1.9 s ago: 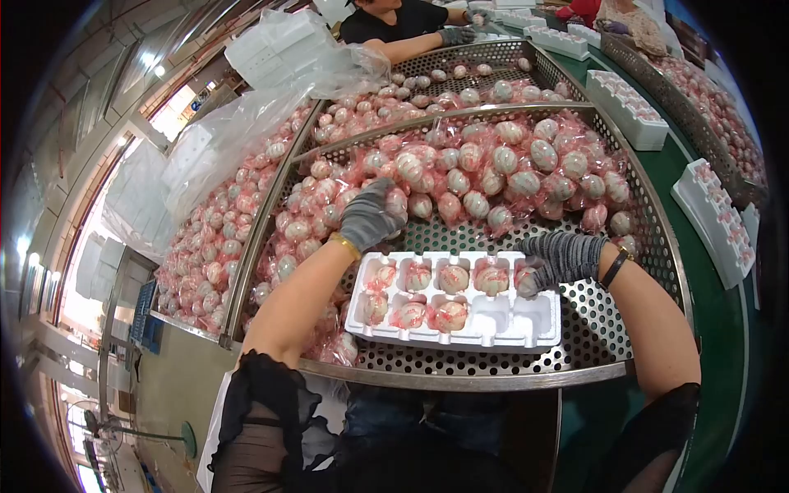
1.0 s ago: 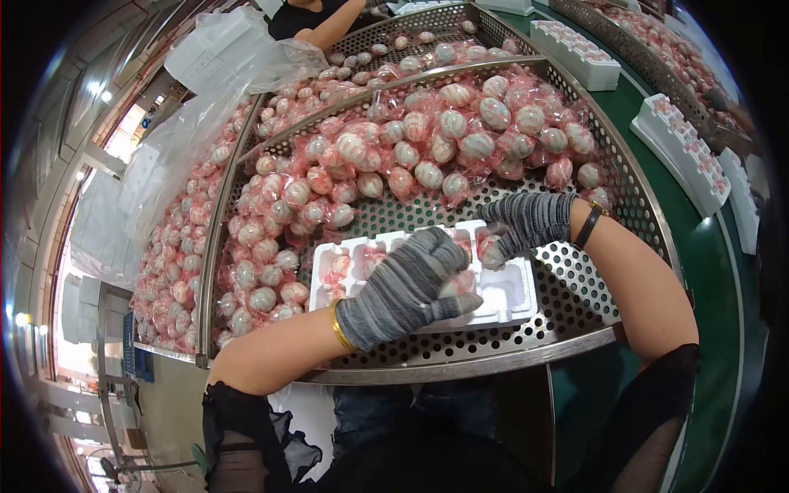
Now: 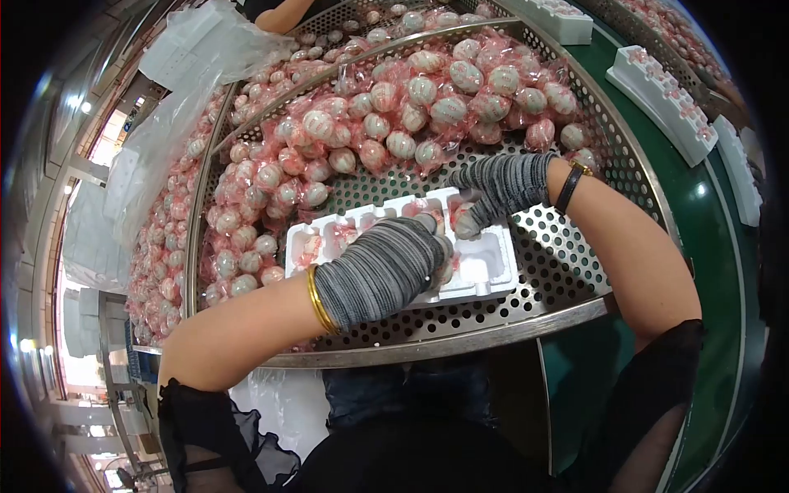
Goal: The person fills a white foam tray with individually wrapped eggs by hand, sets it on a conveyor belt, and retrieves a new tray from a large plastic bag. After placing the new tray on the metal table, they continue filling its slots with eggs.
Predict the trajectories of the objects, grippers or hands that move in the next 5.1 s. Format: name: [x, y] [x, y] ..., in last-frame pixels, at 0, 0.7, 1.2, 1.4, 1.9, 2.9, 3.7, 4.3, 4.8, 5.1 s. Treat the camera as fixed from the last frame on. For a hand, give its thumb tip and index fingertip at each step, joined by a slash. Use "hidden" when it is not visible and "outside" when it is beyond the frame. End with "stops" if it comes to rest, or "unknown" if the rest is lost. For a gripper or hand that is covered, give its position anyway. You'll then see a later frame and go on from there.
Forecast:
white foam egg tray: [402, 250] [402, 250] [402, 250] [402, 250] [387, 260] [393, 258] [371, 254] hidden [729, 300] [724, 293]
egg in red-printed wrapper: [441, 261] [430, 270] [430, 270] [430, 270] [430, 270] [430, 270] [398, 235] hidden hidden hidden
egg in red-printed wrapper: hidden hidden [312, 135] [321, 204] [463, 273] [470, 262] [456, 209] hidden hidden hidden
left hand: [434, 264]/[430, 245] [369, 170]/[367, 153] [312, 144]/[325, 115] [313, 221]/[334, 173] [349, 289]/[340, 220] [321, 244]/[311, 200] [293, 211]/[322, 205] unknown
right hand: [462, 239]/[469, 201] [465, 238]/[462, 195] [441, 209]/[422, 164] [360, 241]/[332, 146] [470, 283]/[466, 240] [468, 261]/[469, 253] [454, 229]/[463, 182] unknown

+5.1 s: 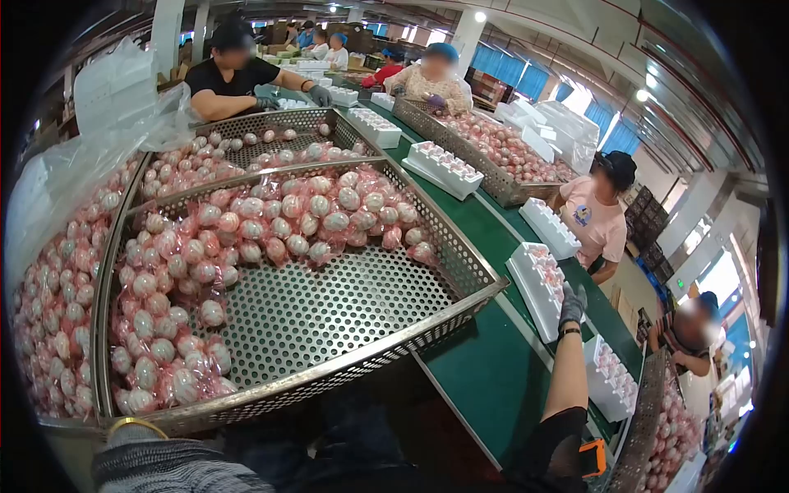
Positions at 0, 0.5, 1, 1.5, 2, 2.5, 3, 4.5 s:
white foam egg tray: [540, 290] [498, 235] stops
large clear plastic bag of foam trays: [191, 477] [191, 477] [191, 477] [191, 477] hidden hidden outside outside
left hand: [269, 483]/[308, 470] outside outside unknown
right hand: [564, 285]/[577, 285] [361, 277]/[346, 257] [241, 386]/[232, 389] [252, 367]/[245, 371] [262, 365]/[255, 367] [268, 359]/[262, 362] [271, 355]/[265, 357] [255, 376]/[256, 371]

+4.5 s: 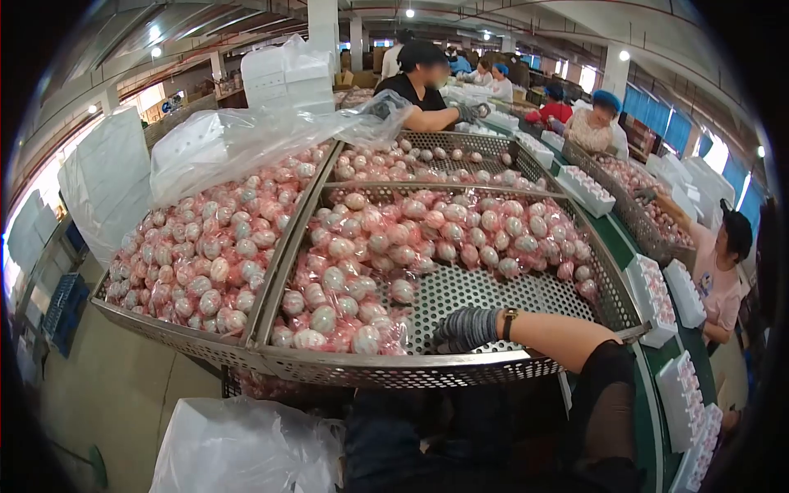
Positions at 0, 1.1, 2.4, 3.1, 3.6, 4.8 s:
white foam egg tray: hidden [523, 307] [496, 316] [484, 361] [486, 367] [483, 375]
egg in red-printed wrapper: hidden hidden [426, 292] [404, 303] [407, 299] [439, 348]
left hand: [294, 482]/[276, 466] [477, 295]/[477, 272] [447, 271]/[459, 263] [424, 301]/[418, 298] [416, 309]/[411, 276] [430, 354]/[441, 341]
right hand: [442, 350]/[438, 348] [574, 209]/[560, 219] [575, 315]/[532, 301] [521, 350]/[513, 331] [522, 358]/[515, 335] [515, 359]/[523, 343]

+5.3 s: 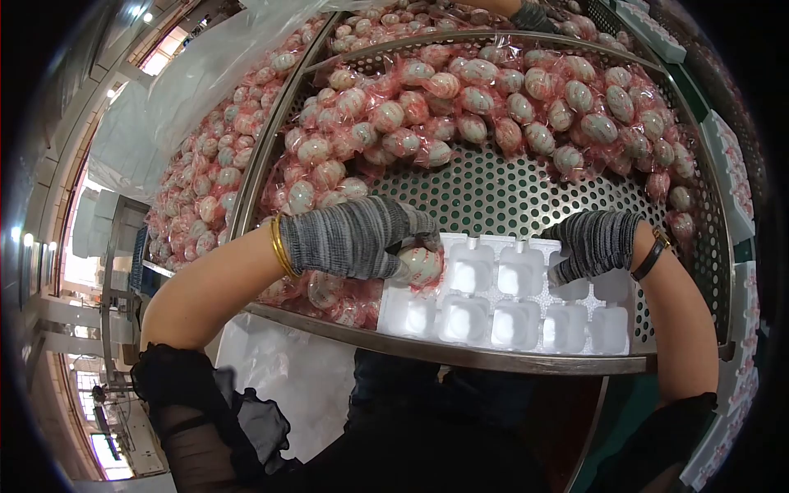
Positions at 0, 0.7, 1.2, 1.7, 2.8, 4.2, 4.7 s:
egg in red-printed wrapper: [419, 266] [348, 197] [418, 255] [414, 263] stops
egg in red-printed wrapper: hidden hidden hidden hidden [404, 161] [463, 275] [461, 272]
left hand: [409, 270]/[432, 244] [353, 214]/[349, 170] [407, 272]/[415, 254] [409, 277]/[419, 254] [406, 177]/[401, 135] [461, 283]/[456, 266] [415, 161]/[400, 116]
right hand: [550, 285]/[564, 251] [540, 279]/[565, 254] [541, 281]/[553, 249] [542, 284]/[558, 258] [543, 281]/[541, 246] [543, 287]/[546, 253] [541, 282]/[540, 247]

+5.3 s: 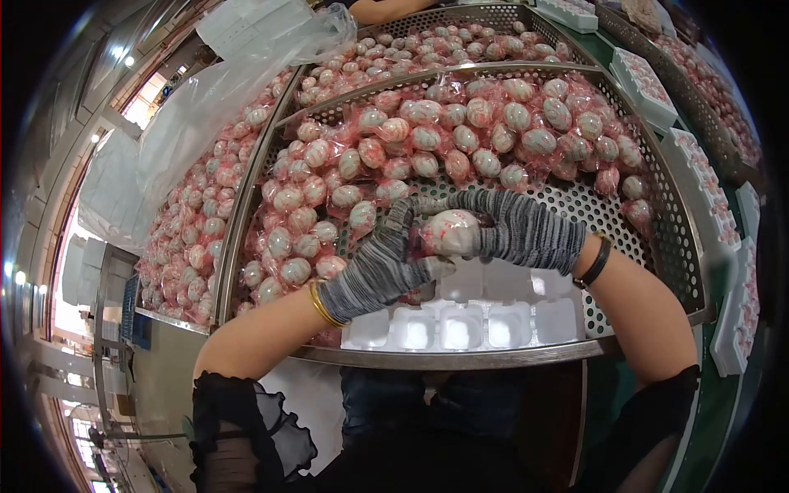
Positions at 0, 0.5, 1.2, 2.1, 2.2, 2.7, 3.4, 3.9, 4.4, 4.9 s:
white foam egg tray: [462, 306] [450, 307] [441, 309] [445, 309] [444, 310] [448, 309] [438, 310] [443, 311] stops
egg in red-printed wrapper: [450, 233] [434, 282] [444, 282] [452, 283] stops
egg in red-printed wrapper: hidden hidden hidden [542, 255] [536, 266] [535, 278] stops
egg in red-printed wrapper: hidden hidden hidden hidden hidden hidden hidden [540, 197] [541, 273] [549, 253]
left hand: [451, 279]/[445, 200] [415, 308]/[415, 253] [410, 305]/[415, 253] [411, 307]/[413, 254] [410, 307]/[414, 254] [412, 310]/[416, 255] [412, 304]/[413, 254] [409, 305]/[416, 252] [412, 299]/[414, 256] [415, 308]/[420, 254]
right hand: [461, 262]/[441, 213] [446, 283]/[438, 272] [454, 282]/[449, 272] [491, 279]/[494, 222] [500, 294]/[505, 242] [521, 266]/[496, 244] [513, 239]/[504, 233] [538, 209]/[540, 176] [539, 284]/[540, 244] [548, 273]/[548, 223]

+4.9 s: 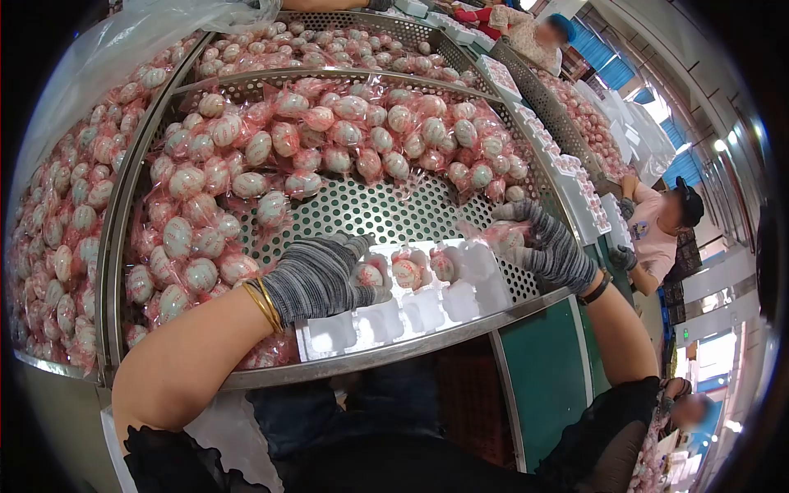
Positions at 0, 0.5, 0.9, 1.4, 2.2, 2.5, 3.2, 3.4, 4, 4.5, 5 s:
white foam egg tray: [402, 299] [401, 299] [401, 299] [404, 295] [404, 277] [388, 241] [390, 245] stops
egg in red-printed wrapper: [505, 242] [482, 257] [481, 257] [476, 262] hidden hidden hidden hidden hidden hidden hidden
egg in red-printed wrapper: hidden hidden hidden hidden [492, 140] [523, 148] [478, 219] [470, 223] [472, 231] stops
egg in red-printed wrapper: hidden hidden hidden hidden hidden [501, 152] [501, 152] [501, 152] [501, 152] [485, 161] [473, 162]
left hand: [380, 299]/[361, 246] [376, 298]/[362, 243] [376, 295]/[360, 245] [379, 298]/[360, 247] [375, 289]/[392, 253] [358, 253]/[381, 222] [364, 252]/[384, 223] [364, 252]/[385, 223] [370, 254]/[384, 226] stops
right hand: [507, 256]/[502, 220] [480, 253]/[484, 237] [500, 256]/[491, 241] [474, 261]/[481, 255] [482, 154]/[493, 129] [535, 147]/[514, 140] [485, 222]/[473, 202] [468, 230]/[458, 213] [489, 196]/[480, 162] [463, 197]/[461, 170] [452, 182]/[451, 165]

